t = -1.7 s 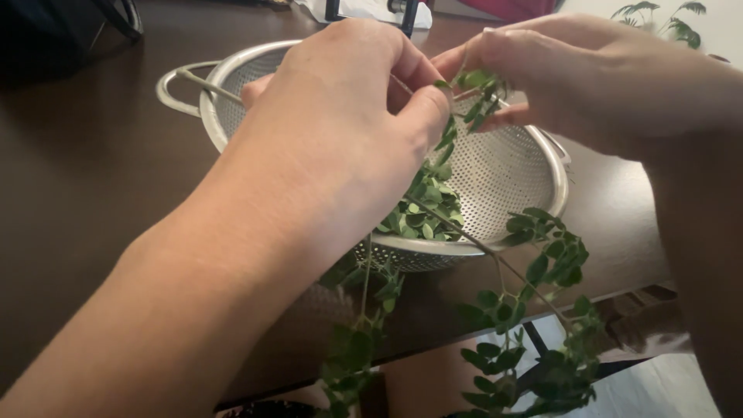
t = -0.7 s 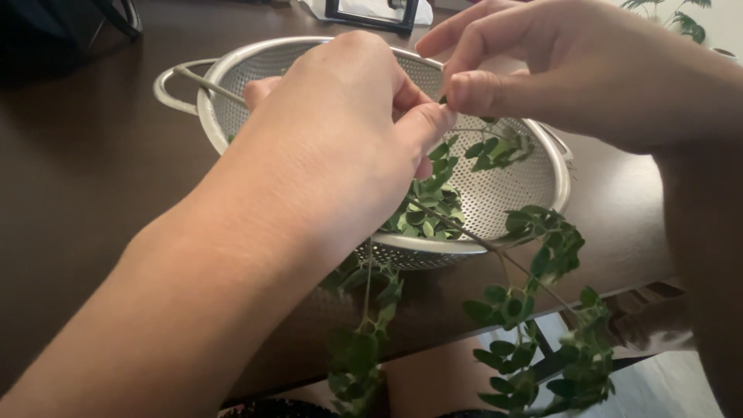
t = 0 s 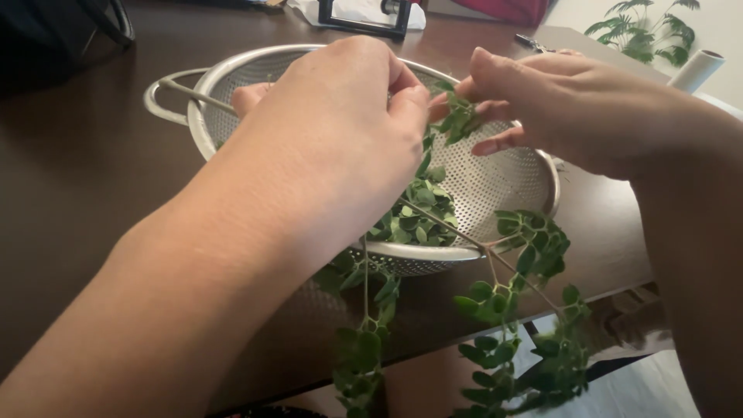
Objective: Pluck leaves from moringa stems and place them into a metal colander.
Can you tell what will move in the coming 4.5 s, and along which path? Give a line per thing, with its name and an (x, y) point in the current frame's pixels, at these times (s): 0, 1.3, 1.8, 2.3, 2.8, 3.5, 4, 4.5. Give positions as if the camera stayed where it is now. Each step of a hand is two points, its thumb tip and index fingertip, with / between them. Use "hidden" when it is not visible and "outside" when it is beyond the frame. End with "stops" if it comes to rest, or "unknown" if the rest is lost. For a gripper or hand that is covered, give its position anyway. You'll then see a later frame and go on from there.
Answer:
leafy moringa stem: (416, 208) (402, 212) (404, 213) (396, 195) (396, 213) (389, 209) (385, 190) (384, 184)
left hand: (415, 98)/(407, 129) (427, 74)/(410, 99) (437, 91)/(412, 108) (416, 28)/(397, 50) (426, 53)/(404, 94) (423, 56)/(397, 84) (364, 63)/(372, 40) (421, 7)/(414, 43)
right hand: (483, 67)/(454, 107) outside/(480, 24) (507, 36)/(484, 47) (456, 90)/(419, 107) (457, 90)/(417, 78) (462, 68)/(405, 82) (446, 72)/(408, 82) (444, 74)/(409, 96)

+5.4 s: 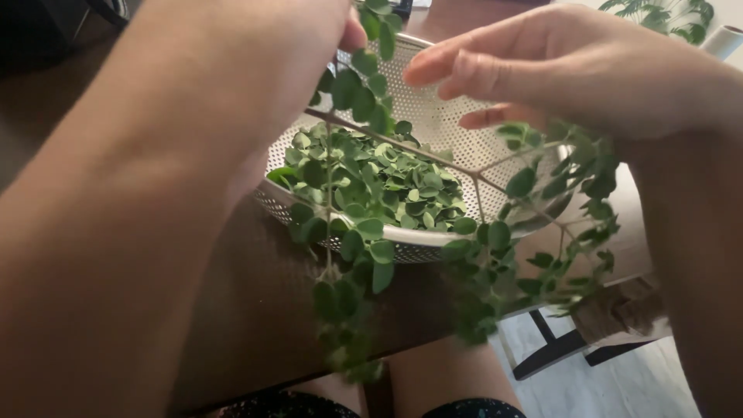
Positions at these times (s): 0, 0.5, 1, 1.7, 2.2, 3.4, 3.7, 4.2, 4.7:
leafy moringa stem: (377, 137) (374, 155) (387, 162) (383, 161) (387, 179) (380, 187) (377, 177) (373, 168) (371, 174)
left hand: (331, 4)/(338, 65) outside/(371, 60) outside/(382, 69) outside/(372, 38) outside/(422, 14) outside/(418, 33) outside/(417, 30) (302, 117)/(301, 120) (299, 139)/(300, 135)
right hand: (460, 89)/(427, 84) (454, 27)/(424, 35) (443, 30)/(405, 52) (469, 57)/(429, 69) (426, 23)/(402, 71) (477, 4)/(442, 14) outside/(464, 17) (542, 50)/(521, 59) (509, 65)/(484, 38)

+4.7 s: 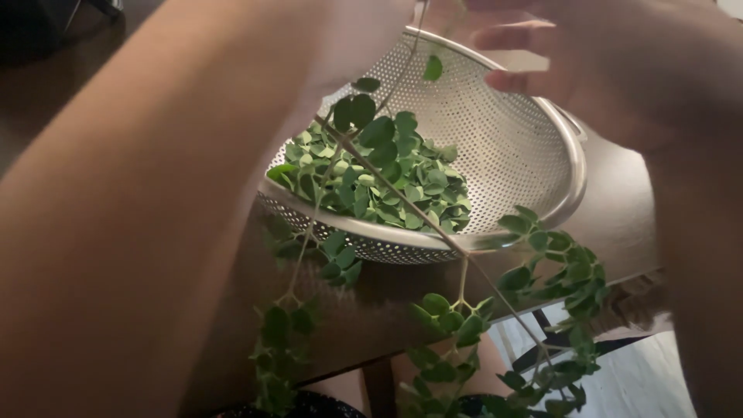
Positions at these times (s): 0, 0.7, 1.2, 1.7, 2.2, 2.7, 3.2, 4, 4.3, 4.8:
leafy moringa stem: (371, 170) (373, 177) (371, 176) (353, 199) (351, 220) (350, 224) (352, 226) (354, 225) (352, 226) (350, 187)
left hand: (297, 134)/(298, 129) (310, 164)/(313, 152) (401, 38)/(404, 23) (417, 36)/(427, 16) (453, 66)/(424, 77) (462, 68)/(432, 76) (457, 73)/(424, 81) (473, 82)/(443, 33) (465, 96)/(441, 67) (425, 46)/(401, 31)
right hand: (516, 57)/(490, 29) outside/(451, 6) (466, 7)/(436, 21) (535, 16)/(497, 15) (494, 77)/(466, 52) (493, 104)/(454, 41) (484, 39)/(451, 47) outside/(450, 23) (467, 44)/(436, 41) outside/(514, 19)

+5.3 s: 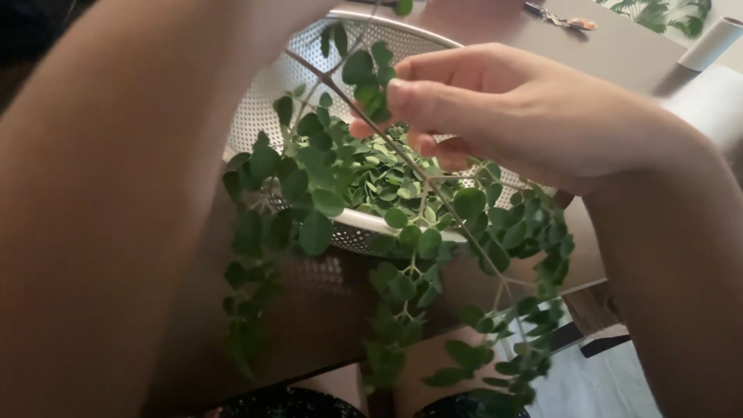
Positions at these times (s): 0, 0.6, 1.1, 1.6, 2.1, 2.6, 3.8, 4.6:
leafy moringa stem: (383, 137) (401, 125) (404, 118) (394, 134) (418, 101) (416, 109) (414, 115) (429, 87)
left hand: (398, 44)/(377, 42) (297, 142)/(293, 140) (302, 159)/(298, 159) (304, 164)/(301, 168) (291, 169)/(290, 178) (286, 179)/(287, 191) (386, 55)/(374, 133) (348, 73)/(328, 107)
right hand: (408, 98)/(375, 122) (447, 53)/(409, 59) (445, 79)/(419, 105) (449, 93)/(439, 109) (428, 68)/(429, 98) (447, 68)/(436, 96) (433, 51)/(418, 46) (426, 81)/(417, 85)

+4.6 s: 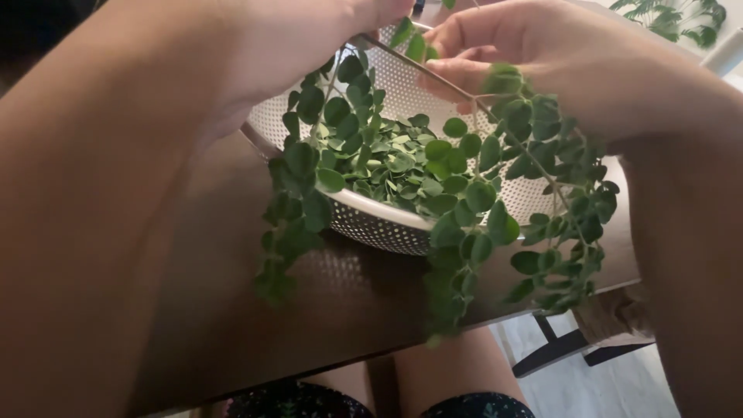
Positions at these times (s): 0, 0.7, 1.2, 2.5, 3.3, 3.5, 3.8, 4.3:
leafy moringa stem: (447, 87) (440, 111) (443, 133) (447, 134) (458, 163) (458, 164) (457, 167) (458, 173)
left hand: (367, 71)/(344, 105) (398, 23)/(352, 42) (410, 55)/(381, 56) (426, 77)/(381, 53) (422, 102)/(386, 64) (423, 106)/(394, 73) (409, 121)/(387, 80) (405, 125)/(382, 99)
right hand: (445, 80)/(435, 84) (451, 41)/(446, 54) (473, 99)/(473, 108) (469, 33)/(450, 67) (465, 58)/(448, 69) (473, 86)/(452, 85) (464, 46)/(432, 59) (436, 75)/(425, 100)

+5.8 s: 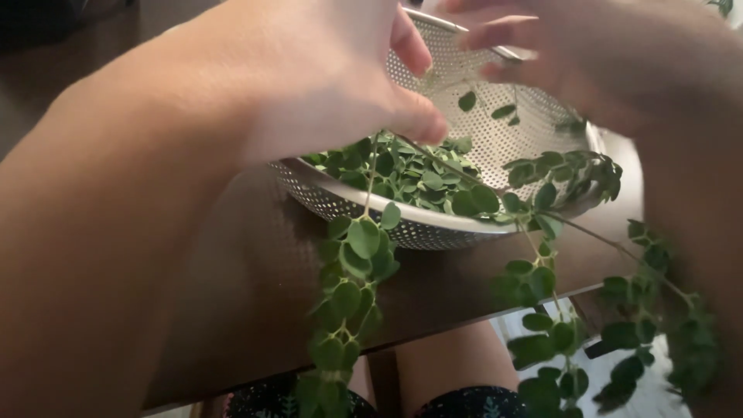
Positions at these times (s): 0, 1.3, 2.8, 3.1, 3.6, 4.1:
leafy moringa stem: (459, 171) (457, 147) (507, 183) (501, 184) (505, 191) (500, 180)
left hand: (429, 136)/(407, 72) (474, 65)/(446, 60) (497, 147)/(486, 154) (483, 158)/(454, 169) (481, 158)/(440, 166) (513, 149)/(448, 162)
right hand: outside (612, 72)/(578, 88) (547, 75)/(514, 103) (545, 46)/(506, 93) (549, 24)/(506, 28) (510, 118)/(501, 140)

